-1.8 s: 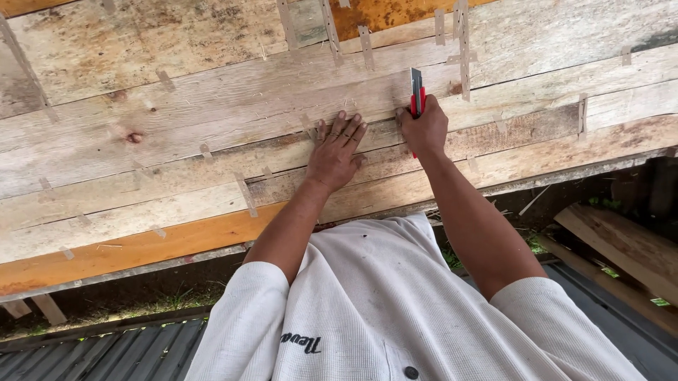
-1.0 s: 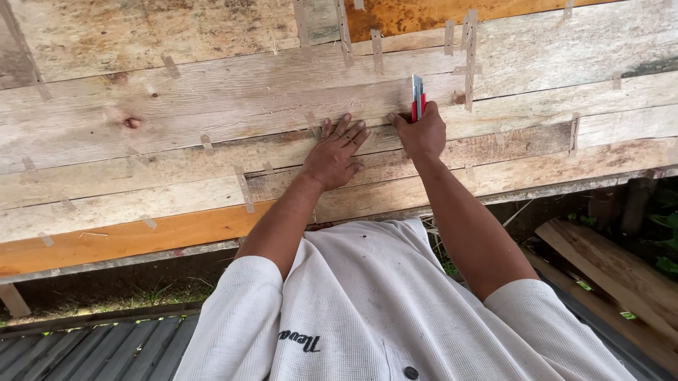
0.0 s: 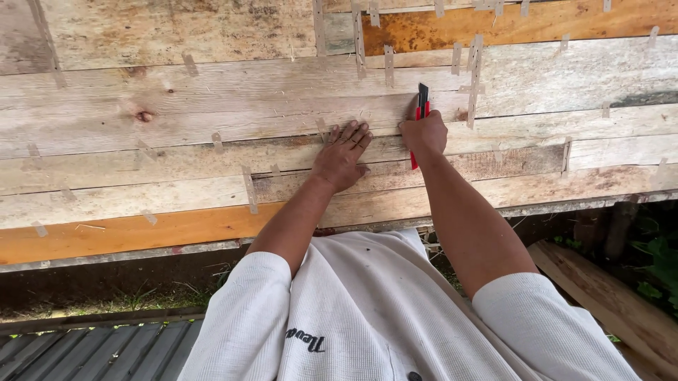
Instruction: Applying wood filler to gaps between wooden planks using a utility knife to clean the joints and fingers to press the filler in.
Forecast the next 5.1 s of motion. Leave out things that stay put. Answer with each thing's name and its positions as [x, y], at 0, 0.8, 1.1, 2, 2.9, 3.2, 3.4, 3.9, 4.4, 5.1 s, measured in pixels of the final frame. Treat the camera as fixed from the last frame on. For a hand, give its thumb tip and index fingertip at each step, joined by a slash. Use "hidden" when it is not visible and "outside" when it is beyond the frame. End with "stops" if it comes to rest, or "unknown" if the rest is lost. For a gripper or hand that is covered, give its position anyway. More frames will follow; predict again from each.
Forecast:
red utility knife: [421, 114] [421, 118] [430, 120] outside outside stops
left hand: [370, 171]/[372, 134] [377, 166]/[371, 132] [379, 153]/[373, 131] outside outside outside outside outside outside outside
right hand: [407, 130]/[420, 123] [400, 123]/[423, 125] [415, 117]/[424, 123] outside outside outside outside outside outside outside

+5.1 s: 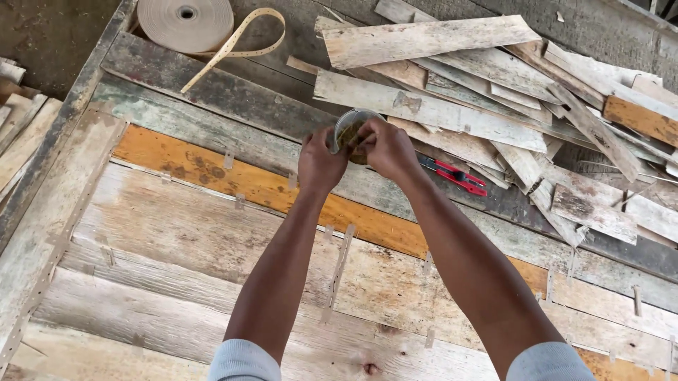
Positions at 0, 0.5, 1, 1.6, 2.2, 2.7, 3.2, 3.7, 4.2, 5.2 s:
clear plastic cup with brown contents: [354, 134] [355, 135] [356, 137] [410, 298] [405, 302] [430, 331] stops
left hand: [352, 142]/[332, 133] [349, 146]/[335, 135] [353, 153]/[334, 140] [407, 304]/[396, 280] [406, 319]/[393, 296] outside outside outside outside outside
right hand: [363, 148]/[358, 137] [358, 158]/[364, 138] [360, 160]/[364, 145] [423, 324]/[428, 323] [434, 348]/[432, 335] outside outside outside outside outside

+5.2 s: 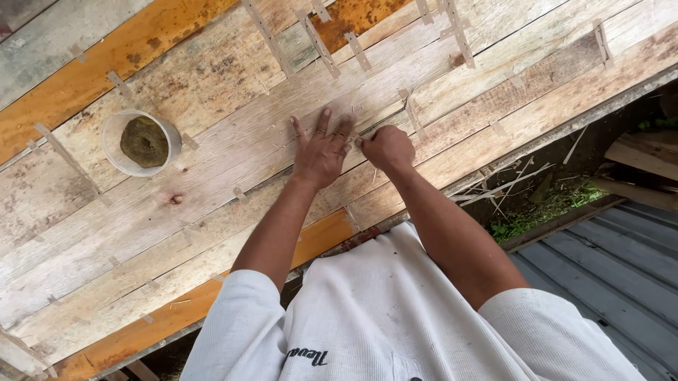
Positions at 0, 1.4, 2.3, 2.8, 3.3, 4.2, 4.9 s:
short strip of brown paper tape: [357, 140] [370, 151] stops
left hand: [350, 146]/[354, 119] [353, 128]/[349, 100] [344, 133]/[341, 110] [343, 121]/[341, 100] [342, 139]/[342, 119] [340, 134]/[343, 116] [345, 133]/[347, 116]
right hand: [359, 146]/[369, 152] [376, 134]/[373, 119] [375, 130]/[377, 125] [372, 132]/[376, 124] [374, 125]/[371, 124] [376, 124]/[375, 121] [380, 128]/[373, 124]

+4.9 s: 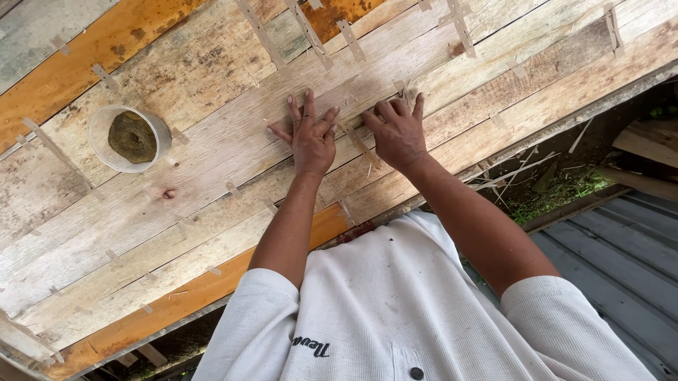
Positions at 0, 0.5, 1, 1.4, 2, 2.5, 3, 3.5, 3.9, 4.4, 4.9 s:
short strip of brown paper tape: [362, 146] [362, 146] [348, 137] [346, 135] [351, 139] [356, 141] [354, 139] [355, 137] [388, 143] [320, 152] [166, 167]
left hand: [338, 126]/[340, 109] [337, 123]/[331, 97] [333, 125]/[330, 97] [338, 117]/[317, 90] [348, 118]/[317, 87] [355, 129]/[317, 88] [353, 131]/[317, 86] [354, 131]/[317, 86] [361, 138]/[318, 86] [314, 135]/[306, 118] [162, 161]/[159, 165]
right hand: [373, 123]/[366, 118] [373, 127]/[366, 120] [349, 145]/[339, 123] [354, 150]/[341, 129] [357, 154]/[344, 132] [361, 157]/[357, 146] [352, 147]/[363, 151] [355, 146]/[360, 150] [388, 142]/[386, 139] [327, 156]/[327, 138] [178, 162]/[181, 153]

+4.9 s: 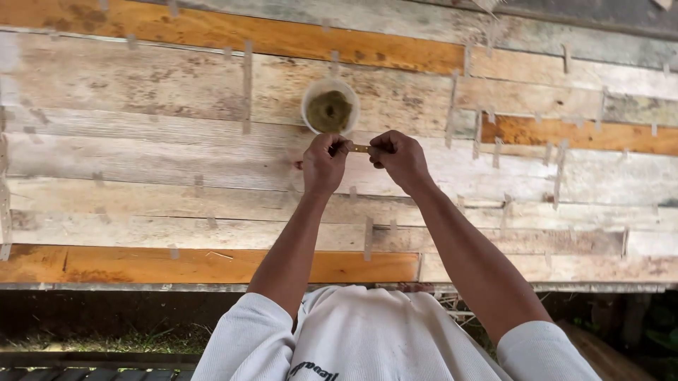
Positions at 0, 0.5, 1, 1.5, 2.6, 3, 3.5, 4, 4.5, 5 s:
short strip of brown paper tape: [360, 148] [323, 94] [328, 99] [445, 146] [494, 203] [493, 208] [489, 209] [509, 210] [507, 209] hidden
left hand: [349, 141]/[344, 143] [325, 99]/[292, 88] [323, 103]/[300, 96] [353, 104]/[344, 91] [474, 212]/[488, 196] [476, 220]/[496, 206] [478, 215]/[492, 204] [478, 214]/[493, 204] [474, 201]/[489, 184] [485, 200]/[496, 181]
right hand: [368, 150]/[372, 146] [336, 94]/[333, 91] [348, 104]/[349, 104] [453, 153]/[455, 154] [497, 210]/[492, 214] [494, 209]/[488, 214] [491, 210]/[485, 215] [499, 213]/[499, 227] [496, 211]/[501, 216] [490, 202]/[498, 205]

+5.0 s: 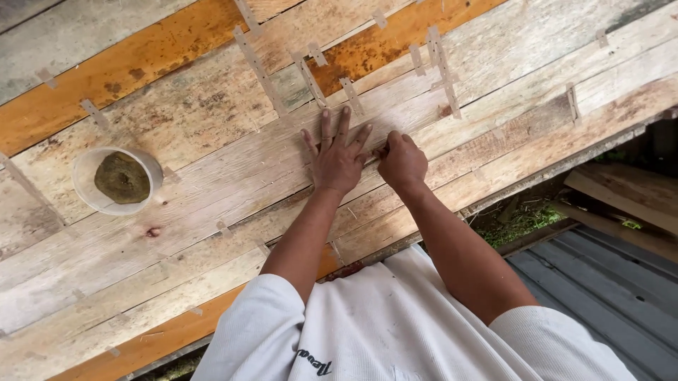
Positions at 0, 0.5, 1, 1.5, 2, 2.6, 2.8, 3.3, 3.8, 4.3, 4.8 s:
left hand: [369, 155]/[371, 126] [365, 153]/[364, 112] [359, 152]/[360, 111] [361, 152]/[361, 112] [360, 151]/[364, 113] [347, 173]/[317, 131] [346, 170]/[326, 134] [347, 169]/[325, 131] [354, 179]/[330, 135] [220, 131]/[168, 104] [205, 126]/[174, 100]
right hand: [377, 153]/[388, 150] [378, 154]/[388, 150] [376, 151]/[389, 148] [371, 155]/[388, 150] [380, 158]/[390, 151] [377, 158]/[390, 149] [378, 157]/[390, 151] [378, 158]/[391, 151] [389, 160]/[395, 155] [104, 69]/[76, 30] outside

